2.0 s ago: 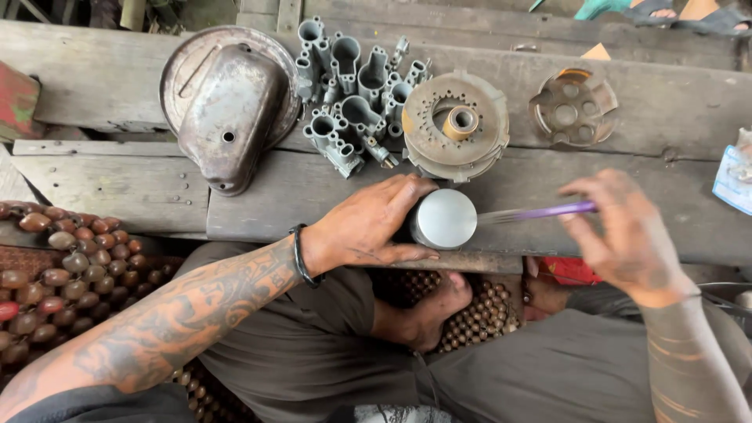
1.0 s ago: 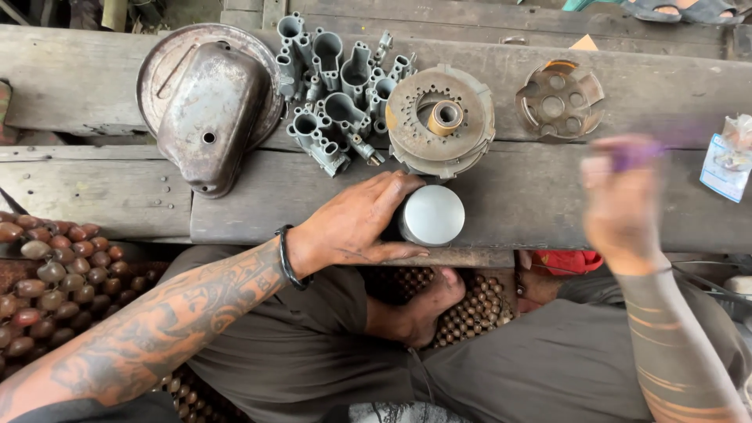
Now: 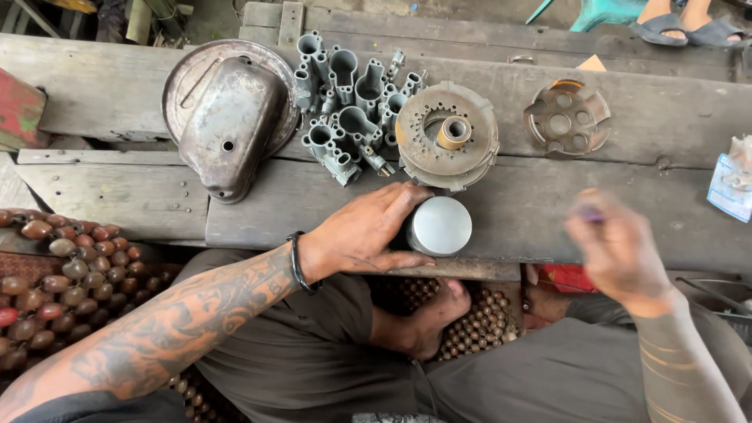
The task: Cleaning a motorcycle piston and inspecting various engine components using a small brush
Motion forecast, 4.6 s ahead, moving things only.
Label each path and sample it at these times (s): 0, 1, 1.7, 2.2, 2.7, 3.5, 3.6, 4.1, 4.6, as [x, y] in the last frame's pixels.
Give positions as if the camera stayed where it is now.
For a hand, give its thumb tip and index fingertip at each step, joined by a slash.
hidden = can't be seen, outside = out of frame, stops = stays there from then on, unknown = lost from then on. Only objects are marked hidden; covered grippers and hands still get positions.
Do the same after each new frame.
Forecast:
purple toothbrush: [590, 214] [550, 211] [712, 191] [533, 218] [586, 207] [561, 166] [639, 160] [547, 173] [533, 182]
right hand: [569, 224]/[565, 218] [571, 219]/[568, 206] [682, 196]/[642, 191] [586, 238]/[572, 232] [621, 215]/[590, 216] [619, 200]/[587, 213] [630, 208]/[605, 208] [589, 193]/[594, 205] [572, 209]/[574, 203]

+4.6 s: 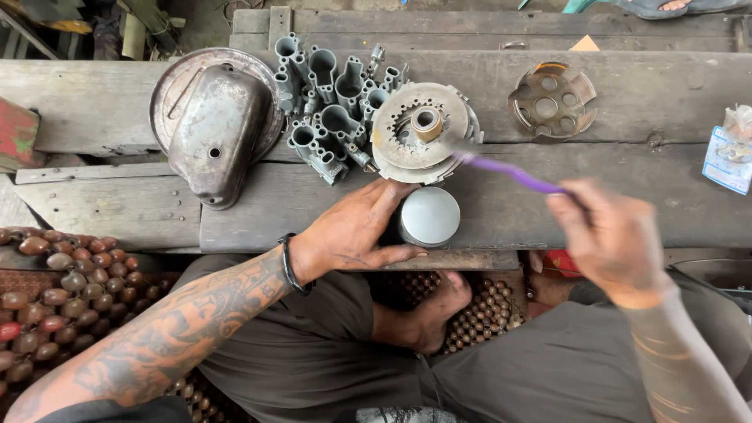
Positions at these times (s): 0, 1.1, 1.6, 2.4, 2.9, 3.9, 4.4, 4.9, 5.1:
purple toothbrush: [519, 175] [515, 49] [494, 59] [492, 227] [694, 107] [515, 110] [606, 66] [577, 94] [557, 143]
round clutch basket with holes: [552, 101] [552, 101] [552, 101] [552, 101] [552, 101] [552, 101] [538, 115] [528, 124] [528, 124]
left hand: [416, 254]/[420, 180] [418, 259]/[414, 187] [413, 255]/[409, 187] [409, 257]/[409, 192] [422, 252]/[396, 207] [423, 257]/[403, 195] stops
right hand: [559, 200]/[561, 194] [468, 118]/[502, 109] [456, 133]/[490, 120] [547, 251]/[545, 238] [651, 173]/[640, 167] [533, 127]/[537, 125] [596, 97]/[589, 119] [582, 134]/[575, 117] [585, 182]/[581, 149]

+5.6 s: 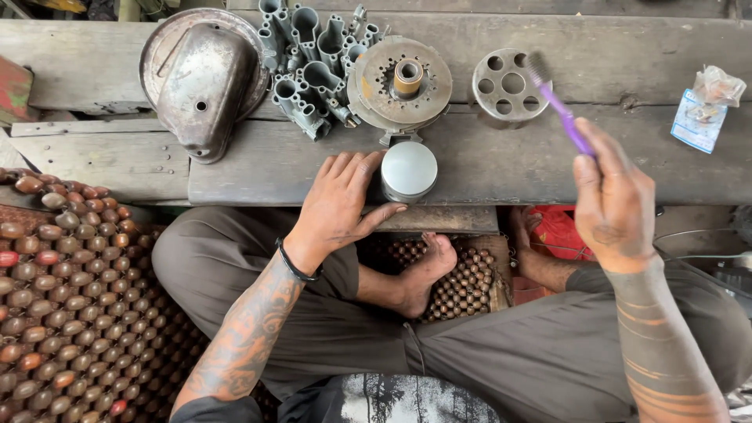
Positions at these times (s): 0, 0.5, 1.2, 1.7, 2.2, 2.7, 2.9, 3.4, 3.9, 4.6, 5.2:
purple toothbrush: [562, 110] [516, 121] [545, 129] [581, 71] [528, 123] [575, 108] [562, 113] [511, 99] [495, 138] [506, 127] [465, 165]
silver piston: [409, 172] [409, 172] [409, 172] [409, 172] [409, 172] [409, 172] [409, 172] [409, 172] [449, 161] [458, 162] [452, 164]
left hand: [406, 207]/[384, 150] [405, 207]/[384, 150] [404, 208]/[382, 150] [401, 208]/[382, 152] [400, 207]/[382, 151] [402, 204]/[384, 150] [404, 204]/[387, 150] [405, 206]/[388, 151] [446, 202]/[433, 139] [458, 199]/[440, 141] [454, 203]/[439, 142]
right hand: [580, 163]/[581, 125] [535, 158]/[530, 123] [576, 160]/[580, 137] [595, 137]/[598, 112] [550, 157]/[549, 144] [590, 151]/[592, 129] [572, 152]/[576, 135] [524, 127]/[520, 121] [504, 140]/[516, 157] [515, 127]/[529, 134] [493, 135]/[513, 141]

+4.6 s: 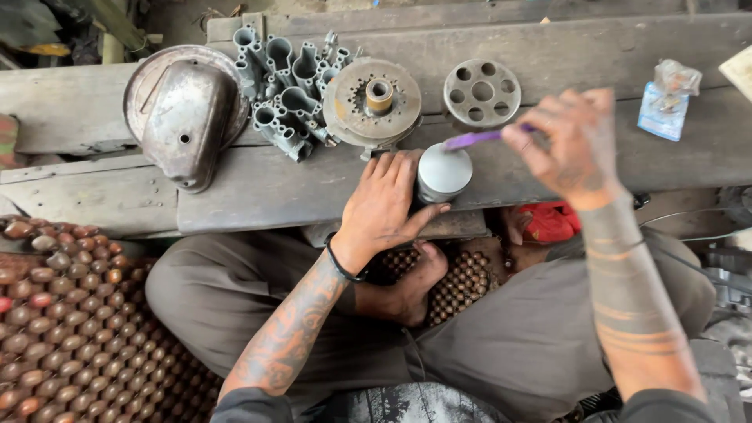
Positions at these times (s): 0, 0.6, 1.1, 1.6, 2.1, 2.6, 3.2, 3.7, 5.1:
purple toothbrush: [488, 135] [452, 174] [466, 177] [457, 175] [448, 183] [451, 183] [484, 144] [487, 149] [479, 166]
silver piston: [444, 173] [439, 174] [440, 179] [437, 178] [436, 187] [438, 193] [434, 188] stops
left hand: [447, 209]/[425, 153] [444, 212]/[423, 155] [438, 213]/[424, 152] [434, 213]/[426, 148] [435, 219]/[427, 153] [432, 224]/[429, 159] [434, 220]/[420, 160] [437, 216]/[419, 157] [438, 212]/[418, 158]
right hand: [496, 134]/[511, 140] [476, 144]/[496, 147] [480, 155]/[498, 157] [472, 152]/[487, 154] [468, 153]/[483, 156] [459, 164]/[479, 158] [482, 147]/[495, 140] [483, 147]/[495, 141] [476, 165]/[489, 154]

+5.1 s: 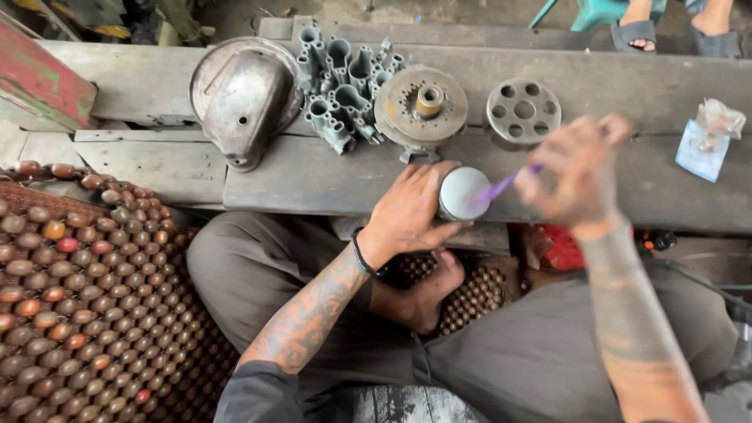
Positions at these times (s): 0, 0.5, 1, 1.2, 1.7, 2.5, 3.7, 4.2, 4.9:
purple toothbrush: [512, 180] [506, 201] [497, 196] [564, 141] [513, 187] [503, 149] [492, 176] [538, 129] [525, 115]
left hand: [467, 219]/[455, 164] [465, 222]/[458, 162] [464, 218]/[459, 160] [456, 221]/[461, 159] [461, 226]/[463, 165] [459, 227]/[465, 162] [450, 222]/[465, 159] [448, 223]/[463, 162] [453, 217]/[460, 155]
right hand: [509, 178]/[523, 170] [539, 157]/[547, 160] [520, 144]/[536, 161] [569, 111]/[586, 124] [513, 175]/[529, 164] [498, 144]/[518, 137] [484, 168]/[505, 157] [528, 134]/[542, 133] [517, 115]/[533, 121]

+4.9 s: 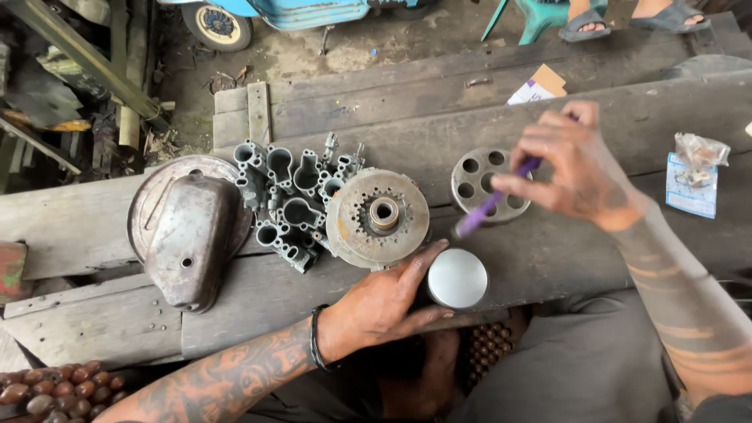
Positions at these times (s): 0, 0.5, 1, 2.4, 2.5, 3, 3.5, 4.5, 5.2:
purple toothbrush: [503, 192] [480, 264] [495, 213] [468, 273] [490, 227] [476, 268] [489, 247] [481, 255] [495, 228]
left hand: [443, 315]/[439, 242] [429, 317]/[447, 250] [428, 314]/[444, 245] [423, 315]/[440, 248] [426, 316]/[441, 249] [441, 323]/[441, 252] [445, 322]/[442, 252] [429, 317]/[441, 249] [433, 318]/[441, 248]
right hand: [494, 196]/[513, 192] [470, 257]/[495, 239] [479, 216]/[506, 209] [456, 263]/[486, 245] [468, 238]/[497, 225] [465, 257]/[493, 238] [471, 246]/[500, 230] [471, 243]/[502, 230] [478, 238]/[507, 224]

